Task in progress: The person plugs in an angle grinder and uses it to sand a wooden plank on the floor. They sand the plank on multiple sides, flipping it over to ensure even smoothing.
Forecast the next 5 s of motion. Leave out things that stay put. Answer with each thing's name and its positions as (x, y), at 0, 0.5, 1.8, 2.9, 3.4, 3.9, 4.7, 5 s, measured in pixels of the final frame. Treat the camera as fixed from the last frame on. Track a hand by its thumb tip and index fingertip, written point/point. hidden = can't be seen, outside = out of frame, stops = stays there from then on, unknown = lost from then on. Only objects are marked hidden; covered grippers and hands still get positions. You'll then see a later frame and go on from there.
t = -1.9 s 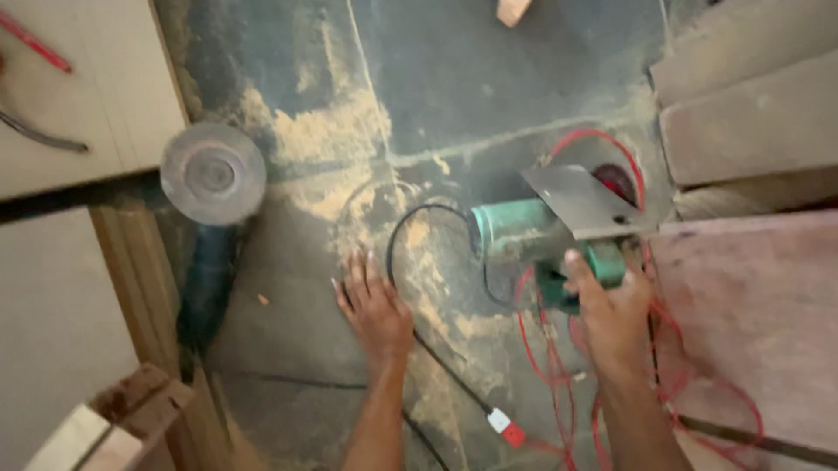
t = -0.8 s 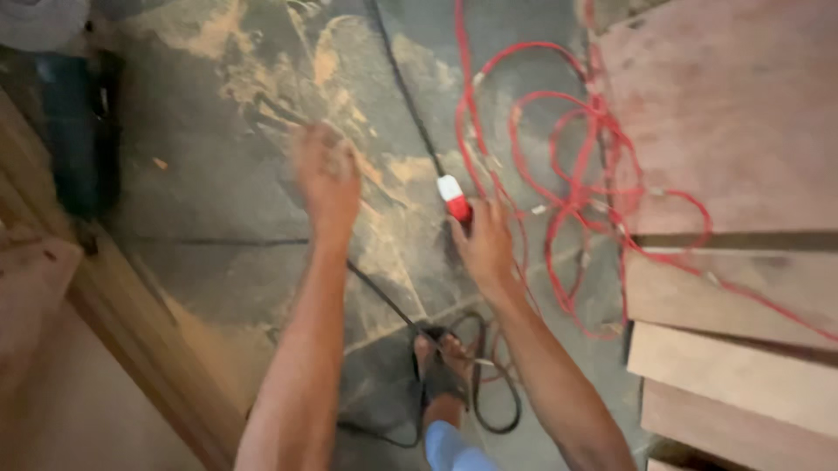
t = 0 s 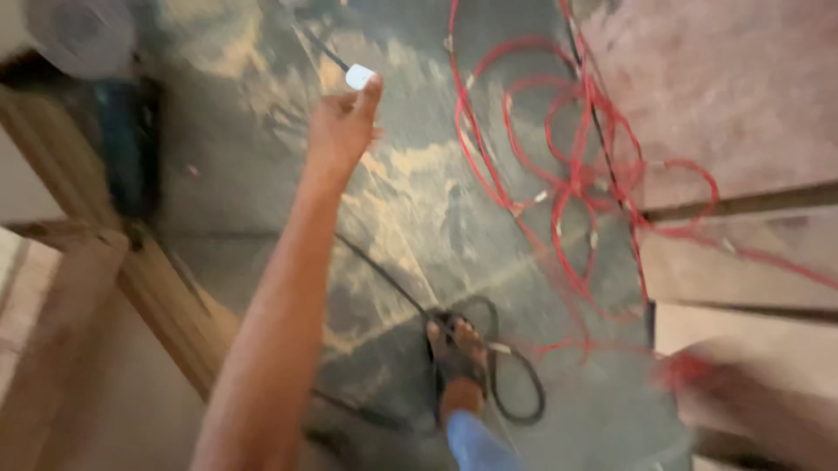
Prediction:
angle grinder with blue sanding disc: (118, 111) (118, 111) (118, 111) (118, 111) (118, 111) (118, 111) outside (127, 12)
light wooden plank: (55, 340) (55, 340) (55, 340) (55, 340) (55, 340) outside outside outside
white plug on black cord: (360, 79) hidden (291, 132) stops
red extension cord socket: (681, 370) hidden outside (252, 415) (395, 266) (496, 161) stops
black plug on grinder cord: hidden (283, 431) (23, 469) outside outside hidden hidden hidden
left hand: (372, 77)/(368, 92) (257, 359)/(245, 357) (135, 367)/(164, 333) (261, 417)/(250, 399) outside outside outside outside
right hand: (565, 375)/(569, 361) (483, 349)/(493, 329) outside/(242, 465) (298, 402)/(254, 386) (428, 253)/(415, 221) (201, 137)/(203, 88) outside (9, 96)/outside

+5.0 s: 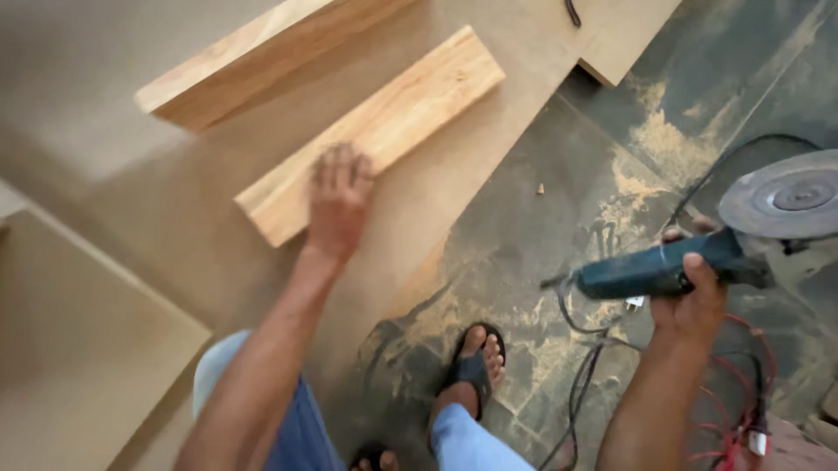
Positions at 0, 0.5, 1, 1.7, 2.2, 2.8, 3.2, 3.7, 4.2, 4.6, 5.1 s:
angle grinder with blue sanding disc: (714, 251) (559, 251) (573, 240) (506, 214) (446, 227) (382, 239) (379, 248) (389, 254) (430, 237) (425, 214) (559, 195)
light wooden plank: (373, 136) (388, 198) (407, 222) (411, 232) (381, 242) (358, 248) (362, 242) (355, 242) (371, 236) (394, 222) (400, 222)
left hand: (370, 176)/(363, 151) (349, 246)/(297, 190) (352, 253)/(292, 177) (339, 274)/(297, 202) (335, 279)/(297, 209) (331, 285)/(297, 218) (330, 284)/(296, 218) (330, 279)/(294, 214) stops
right hand: (691, 256)/(701, 223) (546, 254)/(554, 237) (574, 230)/(561, 234) (493, 236)/(531, 201) (434, 255)/(467, 217) (390, 273)/(414, 234) (387, 283)/(409, 241) (401, 291)/(419, 245) (427, 275)/(455, 233) (428, 250)/(453, 208) (543, 216)/(570, 180)

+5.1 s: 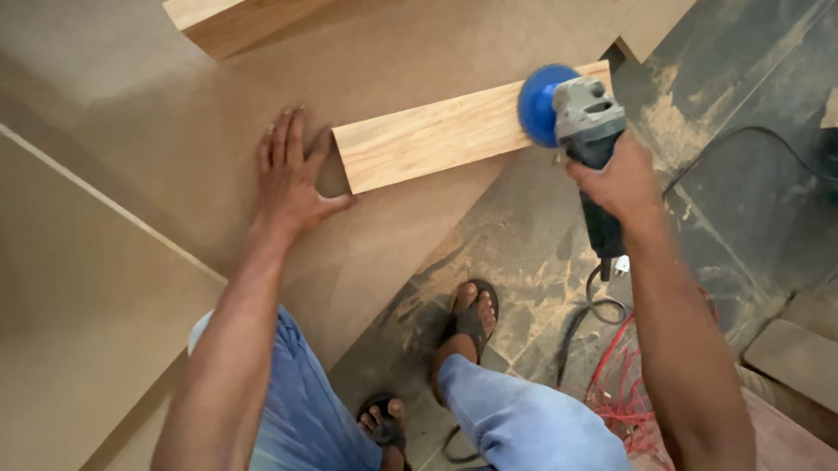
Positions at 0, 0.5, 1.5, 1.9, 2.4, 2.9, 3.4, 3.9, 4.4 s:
angle grinder with blue sanding disc: (589, 147) (434, 181) (497, 170) (546, 165) (589, 195) (467, 203) (616, 206) (506, 174) (505, 151)
light wooden plank: (474, 127) (468, 123) (454, 138) (451, 148) (453, 151) (455, 140) stops
left hand: (355, 201)/(330, 130) (345, 196)/(321, 125) (372, 209)/(335, 117) (385, 197)/(348, 123) (386, 195)/(346, 124) (380, 194)/(342, 115) (381, 187)/(342, 113) (377, 190)/(331, 108) (380, 190)/(330, 112)
right hand: (571, 164)/(600, 134) (441, 217)/(465, 182) (489, 203)/(521, 169) (533, 186)/(565, 167) (568, 213)/(604, 192) (471, 239)/(500, 212) (595, 223)/(623, 211) (494, 206)/(529, 180) (494, 185)/(528, 157)

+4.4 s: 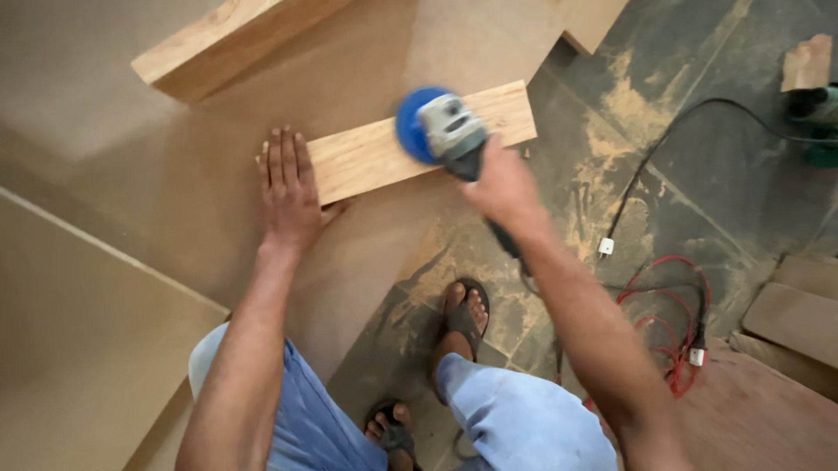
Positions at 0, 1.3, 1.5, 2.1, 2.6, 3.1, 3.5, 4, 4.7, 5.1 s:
angle grinder with blue sanding disc: (461, 150) (612, 238) (597, 222) (446, 150) (348, 192) (346, 199) (480, 152) (427, 172) (403, 186) (552, 135)
light wooden plank: (412, 144) (406, 134) (394, 125) (398, 122) (397, 130) (395, 132) (395, 130) (400, 136) (392, 146) (395, 140)
left hand: (354, 203)/(296, 138) (333, 192)/(289, 153) (312, 179)/(296, 157) (296, 203)/(282, 179) (296, 212)/(282, 187) (288, 214)/(278, 192) (285, 210)/(277, 194) (292, 215)/(283, 199) stops
right hand: (456, 183)/(484, 153) (586, 244)/(609, 226) (569, 239)/(600, 214) (443, 185)/(474, 145) (362, 228)/(372, 177) (365, 231)/(377, 182) (478, 192)/(504, 147) (432, 209)/(456, 166) (416, 224)/(433, 176) (535, 162)/(566, 123)

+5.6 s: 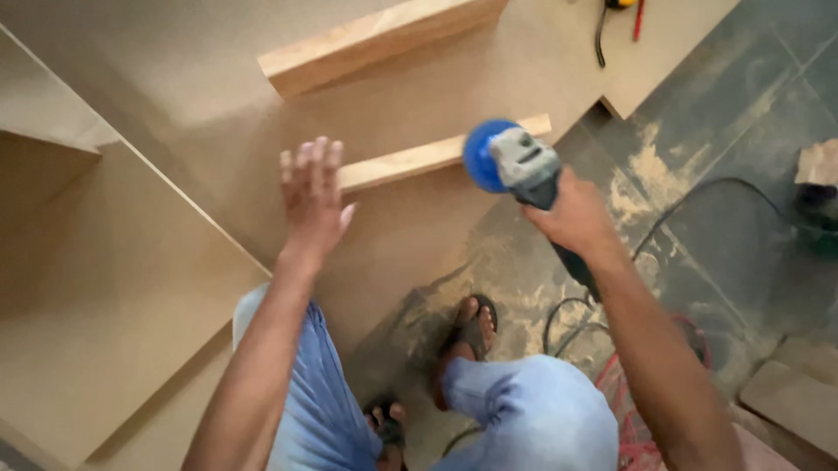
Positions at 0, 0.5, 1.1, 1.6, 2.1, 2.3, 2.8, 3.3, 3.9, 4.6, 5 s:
angle grinder with blue sanding disc: (534, 177) (472, 184) (574, 189) (501, 182) (599, 181) (516, 189) (610, 181) (485, 181) (640, 175) (527, 172) (493, 176)
light wooden plank: (426, 158) (416, 163) (416, 166) (411, 164) (413, 161) (411, 162) (412, 160) (411, 163) (422, 141) (439, 157) (443, 165)
left hand: (353, 211)/(332, 154) (341, 188)/(345, 163) (351, 187)/(353, 155) (369, 180)/(370, 159) (369, 179)/(369, 156) (368, 181)/(368, 155) (368, 179)/(368, 156) (368, 180)/(367, 156) (380, 163)/(379, 150) (400, 206)/(379, 139) (351, 229)/(315, 166)
right hand: (524, 213)/(554, 185) (474, 216)/(503, 189) (559, 206)/(587, 180) (502, 215)/(528, 191) (578, 197)/(612, 176) (516, 226)/(539, 199) (589, 201)/(624, 181) (487, 215)/(515, 188) (617, 187)/(639, 169) (517, 199)/(544, 175) (484, 200)/(511, 175)

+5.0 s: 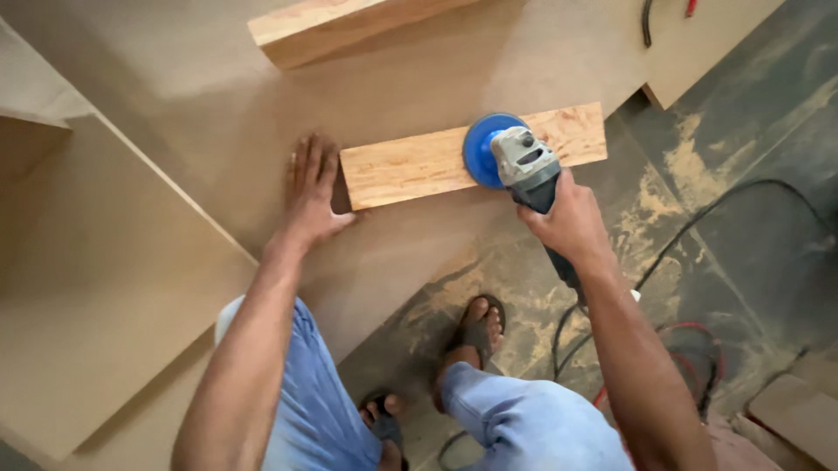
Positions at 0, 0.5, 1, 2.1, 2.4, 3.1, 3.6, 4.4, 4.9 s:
angle grinder with blue sanding disc: (532, 177) (449, 171) (408, 171) (431, 193) (422, 207) (415, 211) (447, 167) (559, 171) (409, 199)
left hand: (365, 218)/(331, 145) (356, 218)/(337, 146) (356, 221)/(341, 152) (360, 218)/(340, 148) (360, 217)/(339, 148) (358, 213)/(338, 145) (359, 217)/(341, 149) (350, 216)/(333, 146) (345, 219)/(328, 153)
right hand: (519, 204)/(552, 178) (447, 206)/(473, 173) (415, 208)/(438, 175) (432, 230)/(456, 190) (433, 244)/(453, 205) (430, 247)/(448, 204) (446, 204)/(475, 174) (542, 196)/(579, 169) (418, 236)/(438, 203)

